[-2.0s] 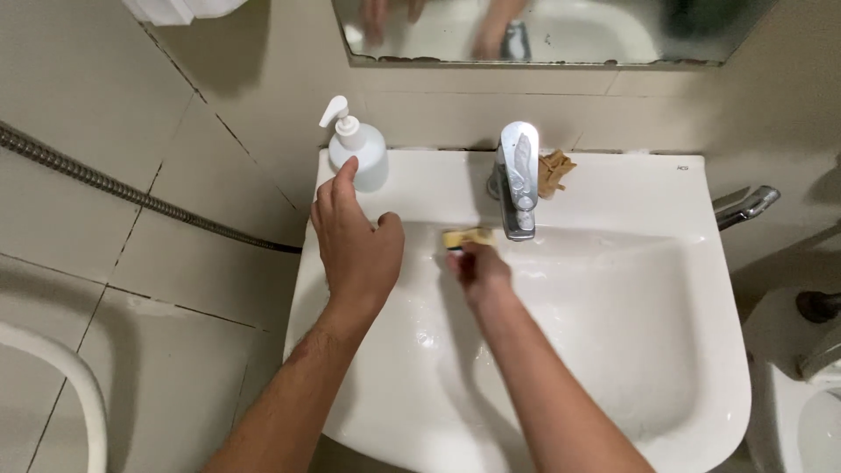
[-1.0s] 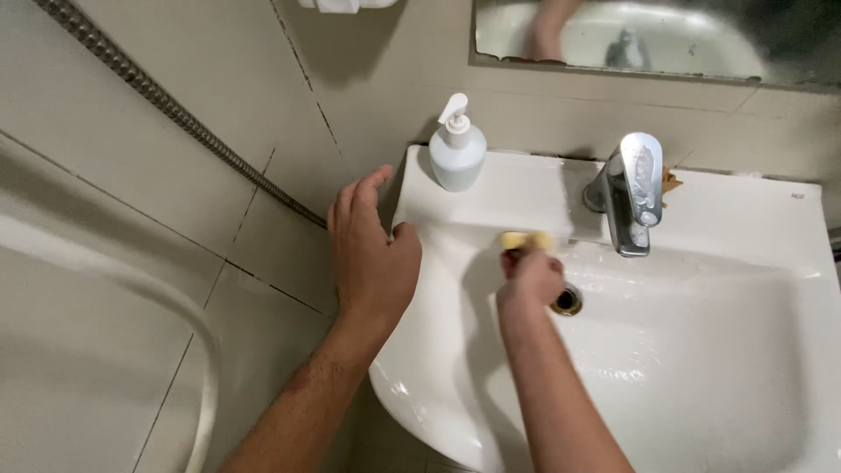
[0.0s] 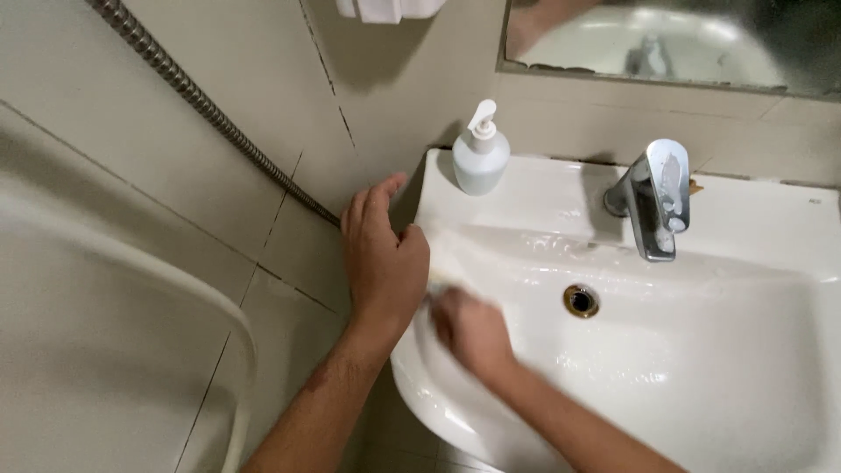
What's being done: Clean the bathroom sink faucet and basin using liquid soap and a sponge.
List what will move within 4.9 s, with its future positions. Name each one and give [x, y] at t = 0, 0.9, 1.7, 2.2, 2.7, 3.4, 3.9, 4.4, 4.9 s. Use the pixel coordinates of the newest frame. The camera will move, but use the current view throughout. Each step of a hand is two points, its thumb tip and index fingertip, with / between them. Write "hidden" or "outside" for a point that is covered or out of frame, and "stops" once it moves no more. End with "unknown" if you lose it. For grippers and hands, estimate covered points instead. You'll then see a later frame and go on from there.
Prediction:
yellow and green sponge: [438, 288] [444, 329] [470, 273] [477, 299] [515, 366] [466, 357] [429, 385] [497, 457] [588, 458]
left hand: [406, 230]/[401, 183] [399, 280]/[403, 240] [410, 279]/[420, 243] [431, 292]/[446, 254] [464, 332]/[480, 292] [424, 355]/[449, 313] [395, 346]/[429, 309] [434, 354]/[463, 316] [515, 394]/[544, 364]
right hand: [440, 309]/[431, 298] [455, 355]/[456, 345] [475, 291]/[473, 291] [490, 321]/[489, 307] [525, 369]/[527, 365] [469, 355]/[484, 356] [435, 407]/[419, 391] outside outside/[576, 467]

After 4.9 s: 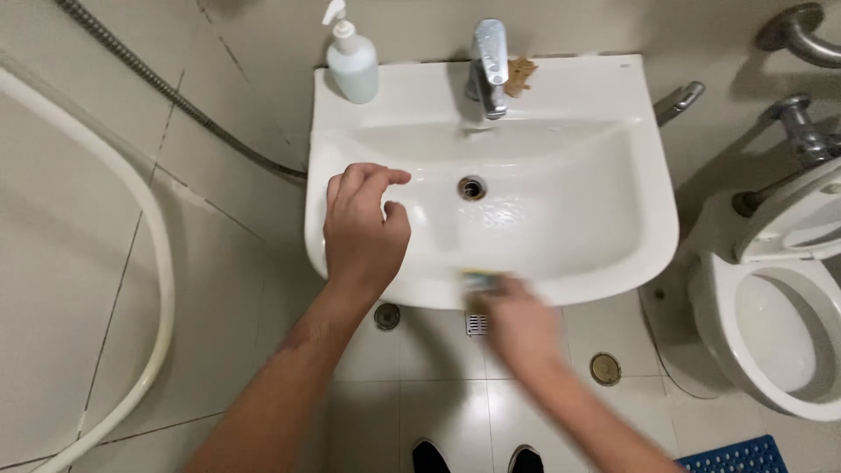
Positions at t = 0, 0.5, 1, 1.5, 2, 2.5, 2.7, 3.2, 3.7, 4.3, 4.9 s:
yellow and green sponge: [481, 288] [538, 280] [558, 266] [513, 269] [513, 270] [468, 264] [452, 261] [585, 183] [566, 170] [550, 171] [594, 97]
left hand: [387, 209]/[405, 184] [425, 222]/[437, 198] [433, 194]/[444, 170] [438, 187]/[448, 162] [431, 179]/[442, 157] [419, 174]/[430, 153] [412, 172]/[425, 149] [409, 167]/[419, 147] [421, 149]/[429, 132] [444, 134]/[453, 115] [467, 112]/[471, 96]
right hand: [491, 307]/[474, 298] [554, 293]/[553, 282] [566, 283]/[564, 267] [530, 271]/[531, 274] [528, 279]/[530, 273] [562, 258]/[569, 255] [468, 264]/[468, 261] [584, 205]/[589, 195] [563, 194]/[571, 191] [553, 182]/[559, 173] [600, 112]/[605, 107]

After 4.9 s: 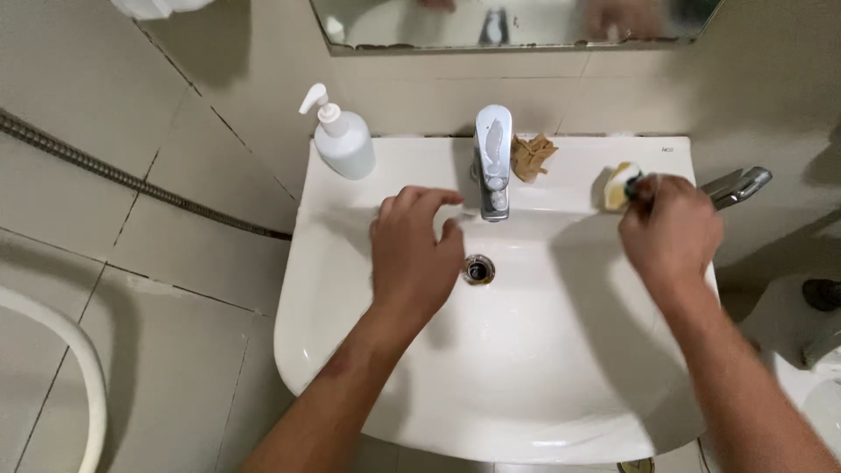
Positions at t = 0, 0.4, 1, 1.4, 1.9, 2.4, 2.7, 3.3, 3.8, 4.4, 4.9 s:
yellow and green sponge: [624, 187] [636, 185] [595, 173] [621, 170] [602, 148] [640, 177] [632, 194] [629, 160] [639, 162] [662, 173] [621, 238]
crumpled brown paper: [531, 156] [531, 156] [531, 156] [531, 156] [531, 156] [552, 139] [565, 127] [594, 103] [596, 133] [600, 168] [583, 168]
left hand: [450, 224]/[458, 203] [493, 177]/[488, 203] [496, 187]/[487, 201] [499, 184]/[490, 199] [499, 185]/[490, 198] [550, 178]/[557, 173] [538, 198]/[535, 181] [576, 110]/[571, 108] [580, 149]/[581, 139] [598, 176]/[595, 167] [583, 200]/[587, 196]
right hand: [631, 206]/[638, 199] [634, 200]/[639, 186] [603, 185]/[600, 172] [624, 186]/[625, 181] [613, 158]/[612, 140] [643, 201]/[647, 186] [644, 216]/[650, 202] [621, 181]/[604, 167] [652, 180]/[639, 171] [690, 186]/[679, 179] [627, 269]/[623, 261]

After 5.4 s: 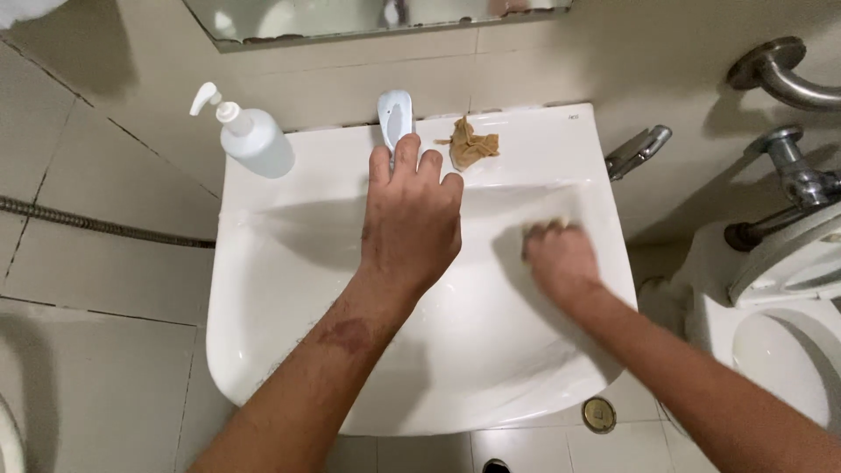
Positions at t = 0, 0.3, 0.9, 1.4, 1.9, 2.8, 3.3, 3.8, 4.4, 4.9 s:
yellow and green sponge: [545, 229] [526, 232] [529, 215] [565, 219] [507, 251] [510, 316] [550, 312] [383, 360] [486, 324] [353, 262]
left hand: [438, 196]/[437, 199] [438, 203]/[438, 204] [422, 220]/[421, 223] [424, 222]/[423, 225] [436, 227]/[434, 223] [412, 232]/[410, 232] [397, 237]/[395, 237] [339, 235]/[339, 232] [287, 237]/[284, 238] [248, 261]/[244, 253]
right hand: [551, 255]/[551, 245] [544, 246]/[552, 240] [529, 250]/[526, 239] [560, 244]/[561, 229] [514, 265]/[516, 258] [511, 328]/[510, 323] [555, 335]/[555, 328] [383, 358]/[400, 355] [476, 342]/[490, 341] [355, 286]/[358, 284]

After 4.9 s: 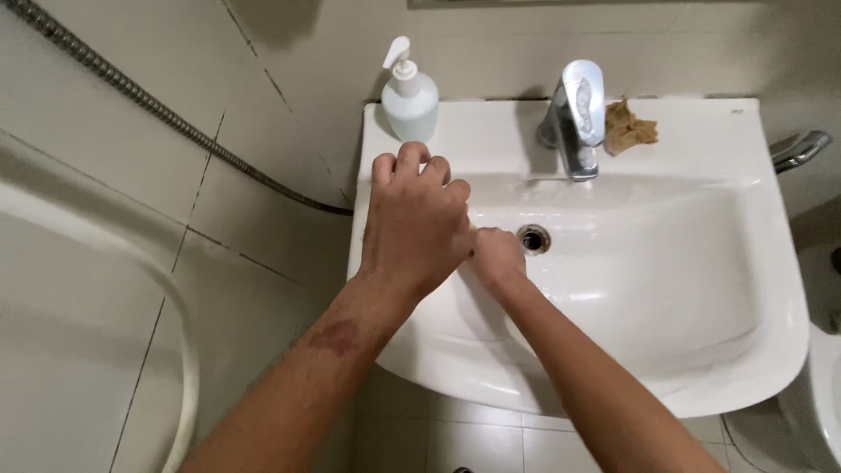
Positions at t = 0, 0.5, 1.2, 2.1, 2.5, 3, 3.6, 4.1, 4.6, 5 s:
yellow and green sponge: [473, 234] [449, 278] [438, 223] [459, 259] [419, 292] [433, 307] [547, 297] [482, 222] [571, 282] [518, 257]
left hand: [455, 210]/[450, 202] [430, 208]/[430, 208] [404, 202]/[403, 194] [392, 201]/[394, 193] [389, 198]/[390, 186] [397, 197]/[400, 186] [424, 195]/[425, 186] [464, 201]/[462, 191] [455, 188]/[453, 186] [543, 152]/[532, 163]
right hand: [473, 257]/[474, 256] [445, 273]/[451, 271] [443, 235]/[438, 224] [458, 276]/[460, 272] [435, 303]/[431, 301] [449, 316]/[454, 317] [543, 302]/[548, 309] [471, 243]/[475, 240] [577, 292]/[580, 311] [535, 256]/[525, 251]

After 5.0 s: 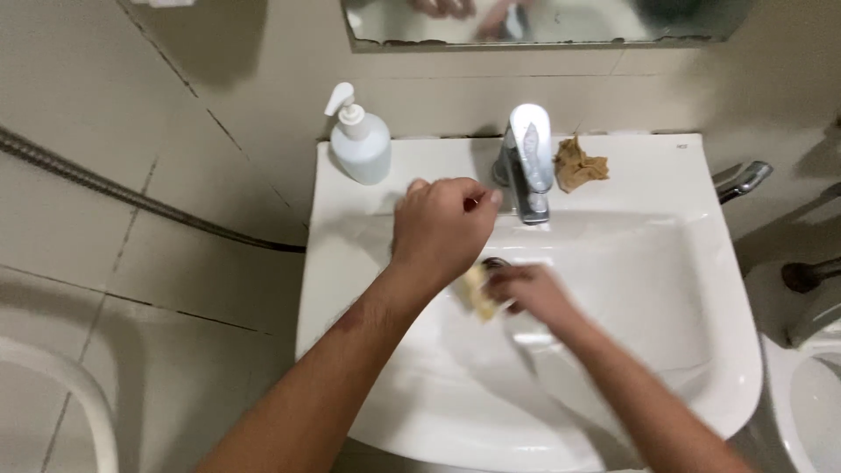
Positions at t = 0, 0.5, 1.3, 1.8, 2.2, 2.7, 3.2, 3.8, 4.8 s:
yellow and green sponge: [481, 290] [509, 251] [504, 236] [518, 262] [496, 261] [521, 235] [506, 235] [523, 229] [516, 236]
chrome faucet lever: [532, 145] [533, 140] [523, 127] stops
left hand: [492, 196]/[484, 205] [534, 176]/[522, 203] [491, 218]/[485, 210] [489, 238]/[496, 230] [500, 242]/[506, 240] [509, 250]/[506, 239] [486, 226]/[493, 214] [507, 231]/[502, 230] [497, 234]/[496, 228]
right hand: [498, 289]/[488, 284] [525, 243]/[524, 242] [515, 241]/[524, 239] [541, 267]/[528, 263] [504, 263]/[501, 249] [531, 240]/[524, 221] [530, 241]/[509, 213] [520, 230]/[521, 229] [520, 248]/[523, 232]

